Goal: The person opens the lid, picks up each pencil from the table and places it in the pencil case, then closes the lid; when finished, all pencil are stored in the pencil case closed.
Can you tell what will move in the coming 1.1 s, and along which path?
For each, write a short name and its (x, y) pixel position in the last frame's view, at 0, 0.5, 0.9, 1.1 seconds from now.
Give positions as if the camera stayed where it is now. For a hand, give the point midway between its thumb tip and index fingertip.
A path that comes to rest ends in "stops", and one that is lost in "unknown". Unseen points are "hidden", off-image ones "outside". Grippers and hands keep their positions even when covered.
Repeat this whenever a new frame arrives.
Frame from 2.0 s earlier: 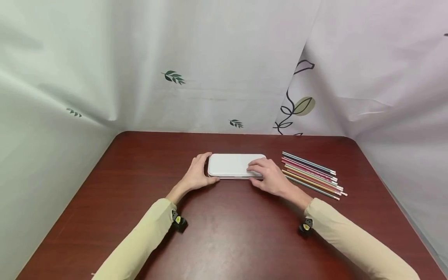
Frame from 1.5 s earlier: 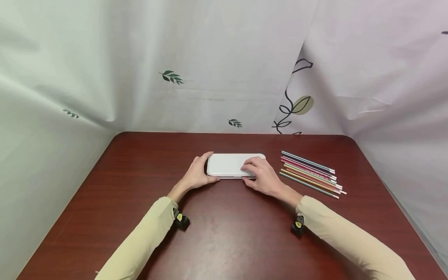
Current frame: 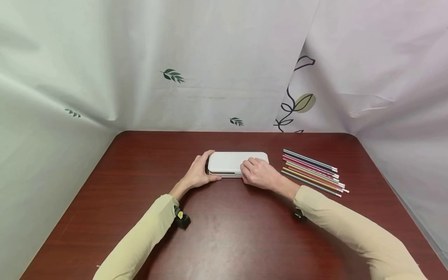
right hand: (240, 170) (241, 168) (247, 160) (252, 155)

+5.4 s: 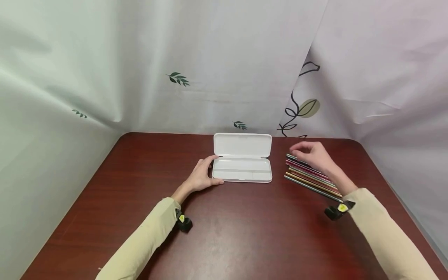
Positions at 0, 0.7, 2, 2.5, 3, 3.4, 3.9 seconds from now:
green striped pencil: (313, 189) (313, 189) (312, 188) (313, 188) (312, 187) (305, 183) (286, 175)
right hand: (291, 152) (325, 189) (330, 199) (329, 198) (328, 199) (321, 192) (302, 182)

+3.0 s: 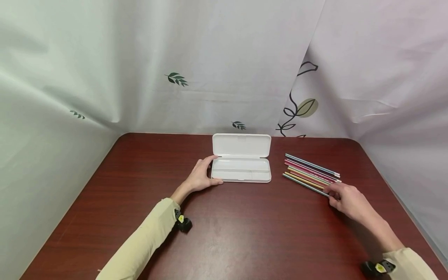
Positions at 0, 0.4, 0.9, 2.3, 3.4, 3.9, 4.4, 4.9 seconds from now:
green striped pencil: (311, 187) (304, 182) (285, 175) (249, 166) (239, 167) stops
right hand: (328, 198) (320, 191) (301, 181) (264, 168) (253, 165) (287, 164) (323, 186) (333, 194)

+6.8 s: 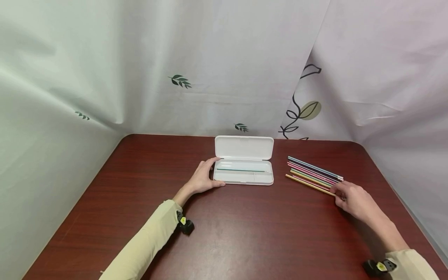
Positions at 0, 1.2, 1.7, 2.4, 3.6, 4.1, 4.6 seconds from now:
yellow striped pencil: (315, 188) (286, 172) (270, 168) (252, 167) (242, 169) hidden hidden
right hand: (334, 198) (304, 179) (289, 173) (272, 170) (260, 171) (264, 169) (308, 179)

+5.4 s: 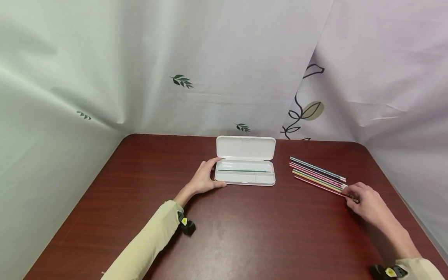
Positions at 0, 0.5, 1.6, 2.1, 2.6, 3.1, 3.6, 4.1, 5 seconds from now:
red striped pencil: (326, 189) (325, 189) (318, 185) (299, 175) (279, 169) (263, 167) (251, 166) (247, 167) (245, 165)
right hand: (346, 199) (346, 200) (338, 196) (319, 185) (298, 175) (282, 171) (271, 169) (265, 168) (276, 165)

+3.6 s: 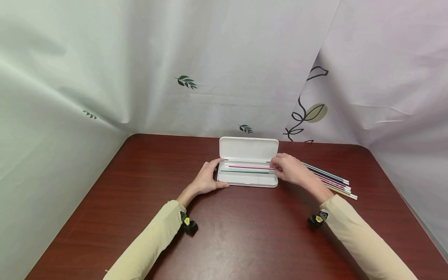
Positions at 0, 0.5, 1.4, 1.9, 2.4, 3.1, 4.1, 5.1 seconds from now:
yellow striped pencil: (327, 186) (327, 186) (327, 186) (327, 186) (326, 186) (325, 186) (315, 183) (291, 171)
right hand: (274, 170) (268, 170) (279, 167) (324, 184) (346, 195) (345, 198) (335, 193) (310, 178)

